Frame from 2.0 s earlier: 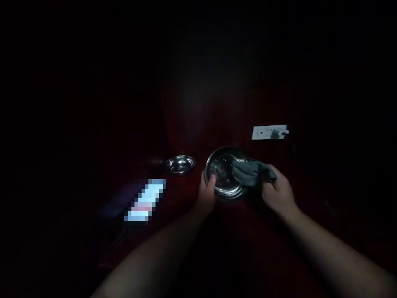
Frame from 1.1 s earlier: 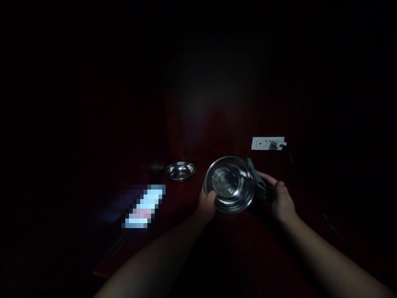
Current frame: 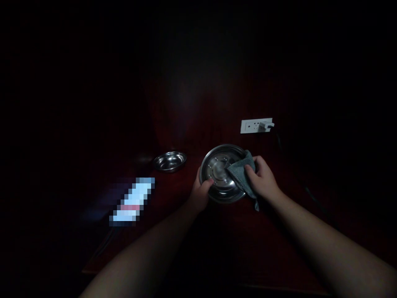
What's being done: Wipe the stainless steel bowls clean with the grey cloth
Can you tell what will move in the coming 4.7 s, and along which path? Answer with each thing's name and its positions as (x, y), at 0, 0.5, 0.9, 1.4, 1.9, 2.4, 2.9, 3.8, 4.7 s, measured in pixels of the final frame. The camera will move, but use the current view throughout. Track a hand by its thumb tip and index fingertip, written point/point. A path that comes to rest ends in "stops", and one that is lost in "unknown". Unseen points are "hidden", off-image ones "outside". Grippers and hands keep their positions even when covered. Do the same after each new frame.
large stainless steel bowl: (225, 173) (228, 178) (231, 182) (222, 174) (227, 174) (220, 172) (216, 169) (221, 174) (224, 176)
grey cloth: (243, 173) (246, 169) (243, 167) (240, 172) (242, 170) (237, 170) (234, 170) (237, 177) (238, 175)
right hand: (245, 164)/(247, 165) (252, 159)/(255, 164) (248, 160)/(253, 165) (244, 165)/(245, 164) (246, 163)/(249, 163) (241, 166)/(245, 165) (241, 168)/(244, 166) (243, 165)/(242, 167) (243, 165)/(245, 166)

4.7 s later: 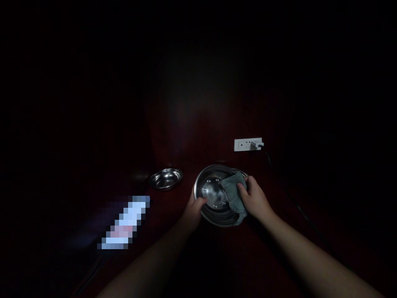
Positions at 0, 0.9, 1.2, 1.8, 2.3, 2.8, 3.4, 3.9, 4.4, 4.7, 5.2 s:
large stainless steel bowl: (220, 195) (229, 206) (227, 197) (231, 206) (226, 197) (228, 202) (228, 193) (227, 192) (230, 199) (229, 192) (226, 189)
grey cloth: (234, 193) (238, 196) (240, 192) (241, 194) (241, 193) (241, 192) (242, 190) stops
left hand: (206, 198)/(204, 182) (213, 201)/(213, 187) (219, 206)/(216, 188) (219, 214)/(217, 187) (216, 207)/(213, 191) (215, 212)/(216, 188) (219, 206)/(211, 182) (218, 209)/(219, 194) (220, 214)/(218, 189) (220, 210)/(212, 185) (219, 206)/(221, 199)
right hand: (238, 183)/(241, 184) (239, 181)/(246, 185) (242, 179)/(248, 184) (239, 182)/(247, 186) (242, 179)/(249, 186) (240, 181)/(249, 186) (245, 177)/(250, 184) (245, 177)/(251, 184) (243, 179)/(253, 184) (246, 177)/(254, 183) (246, 177)/(254, 183)

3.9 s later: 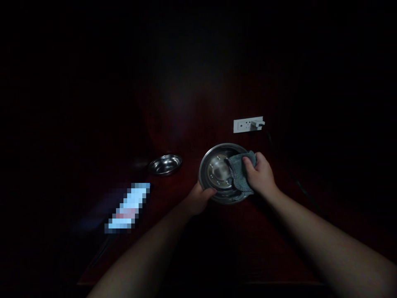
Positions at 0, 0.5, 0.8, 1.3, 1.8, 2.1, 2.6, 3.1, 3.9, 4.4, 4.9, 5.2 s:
large stainless steel bowl: (225, 173) (229, 180) (227, 173) (224, 170) (224, 171) (225, 173) (224, 173) (228, 189) (225, 184) (227, 185) (224, 181) (226, 192)
grey cloth: (241, 171) (243, 170) (243, 169) (242, 169) (240, 171) (240, 171) (238, 174) (239, 179) stops
left hand: (217, 190)/(218, 176) (219, 194)/(217, 171) (219, 190)/(210, 167) (218, 187)/(220, 180) (216, 188)/(218, 181) (217, 190)/(218, 180) (216, 189)/(215, 175) (214, 196)/(220, 187) (211, 194)/(215, 182) (213, 187)/(214, 174) (210, 188)/(211, 174) (209, 191)/(215, 176)
right hand: (244, 158)/(250, 164) (242, 160)/(252, 164) (245, 157)/(253, 163) (245, 158)/(253, 163) (243, 159)/(252, 162) (242, 159)/(251, 163) (241, 160)/(247, 165) (235, 166)/(242, 169) (236, 165)/(242, 167) (236, 165)/(242, 168) (236, 164)/(240, 166) (233, 168)/(236, 170)

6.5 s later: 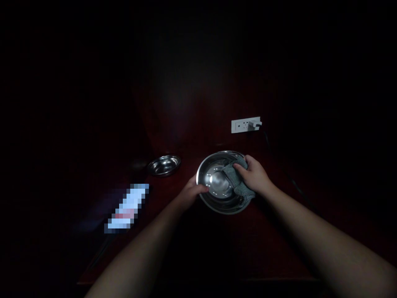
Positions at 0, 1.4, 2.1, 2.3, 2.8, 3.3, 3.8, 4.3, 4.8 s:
large stainless steel bowl: (225, 182) (218, 172) (221, 173) (222, 174) (225, 179) stops
grey cloth: (237, 179) (234, 173) (236, 170) (236, 169) (238, 171) stops
left hand: (209, 189)/(212, 176) (218, 189)/(217, 181) (215, 194)/(219, 190) (214, 195)/(219, 192) (212, 199)/(217, 195) stops
right hand: (234, 164)/(239, 166) (238, 168)/(241, 163) (237, 163)/(245, 164) stops

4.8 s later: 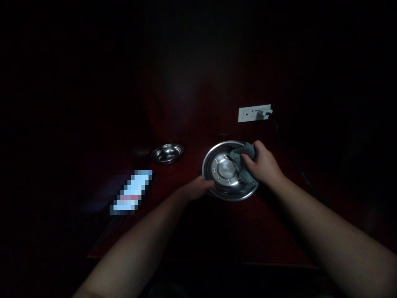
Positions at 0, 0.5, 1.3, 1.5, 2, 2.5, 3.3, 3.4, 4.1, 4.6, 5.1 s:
left hand: (216, 189)/(222, 186) (223, 182)/(222, 167) (223, 185)/(225, 174) (223, 186)/(224, 175) (221, 187)/(224, 173) (220, 186)/(223, 171) (220, 184)/(222, 172) (220, 184)/(222, 171) (219, 181)/(221, 167) stops

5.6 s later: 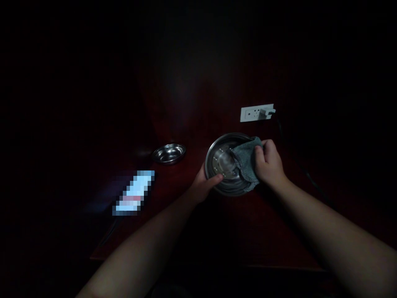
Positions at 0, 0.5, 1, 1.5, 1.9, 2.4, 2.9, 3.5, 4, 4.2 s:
left hand: (223, 177)/(218, 158) (227, 180)/(226, 165) (227, 181)/(227, 165) (227, 182)/(227, 165) (227, 182)/(227, 166) (227, 181)/(226, 165) (227, 181)/(226, 165) (220, 175)/(215, 158) stops
right hand: (256, 148)/(258, 150) (251, 149)/(255, 151) (246, 152)/(255, 152) (244, 155)/(254, 152) (244, 156)/(254, 152) (250, 157)/(254, 154) (249, 157)/(253, 154) (245, 154)/(249, 154) (249, 150)/(253, 156) (249, 150)/(254, 156)

